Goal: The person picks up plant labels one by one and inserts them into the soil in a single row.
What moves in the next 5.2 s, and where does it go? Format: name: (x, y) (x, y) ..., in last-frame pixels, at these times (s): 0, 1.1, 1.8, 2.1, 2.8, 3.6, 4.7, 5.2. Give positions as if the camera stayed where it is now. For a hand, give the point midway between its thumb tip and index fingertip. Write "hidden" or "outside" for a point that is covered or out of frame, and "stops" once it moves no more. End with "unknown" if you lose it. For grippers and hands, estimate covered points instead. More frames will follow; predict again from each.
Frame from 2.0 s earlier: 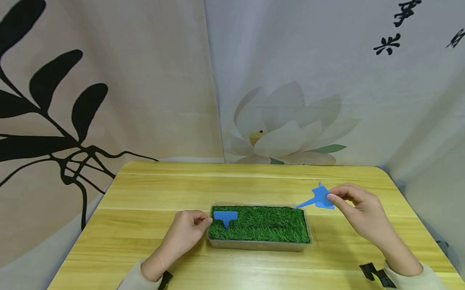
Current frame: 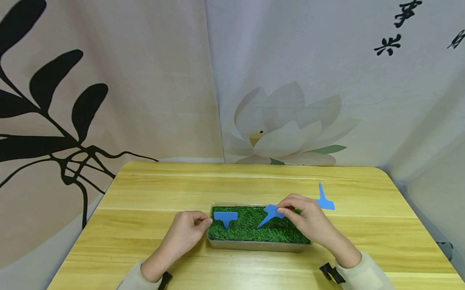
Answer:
blue T-shaped plant label: (271, 213) (265, 216) (261, 217) stops
right hand: (274, 212) (266, 214) (259, 215) (257, 216) (253, 216) (254, 214) (296, 181) (313, 190)

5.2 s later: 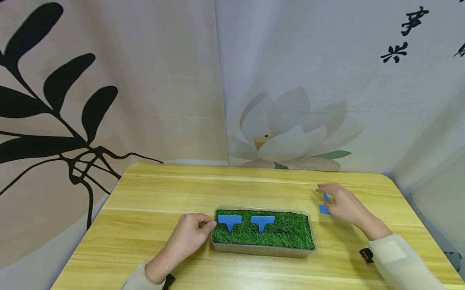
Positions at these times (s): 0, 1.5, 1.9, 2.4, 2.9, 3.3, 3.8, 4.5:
blue T-shaped plant label: (327, 206) (336, 214) (336, 214) (339, 213) (339, 214) (341, 214) (346, 214) (348, 204)
right hand: (318, 195) (329, 209) (330, 214) (332, 210) (334, 214) (337, 215) (345, 210) (350, 200)

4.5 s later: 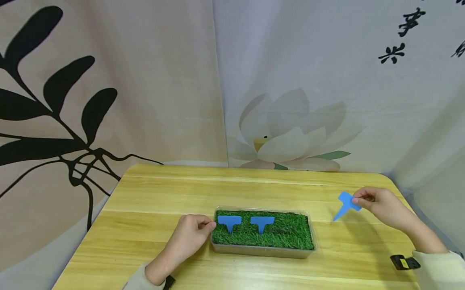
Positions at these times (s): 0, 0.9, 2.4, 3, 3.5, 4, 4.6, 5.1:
blue T-shaped plant label: (347, 204) (344, 192) (307, 211) (300, 217) (298, 221) (297, 221) (295, 223) (293, 224)
right hand: (349, 200) (351, 191) (312, 211) (305, 217) (301, 220) (300, 220) (296, 222) (293, 224)

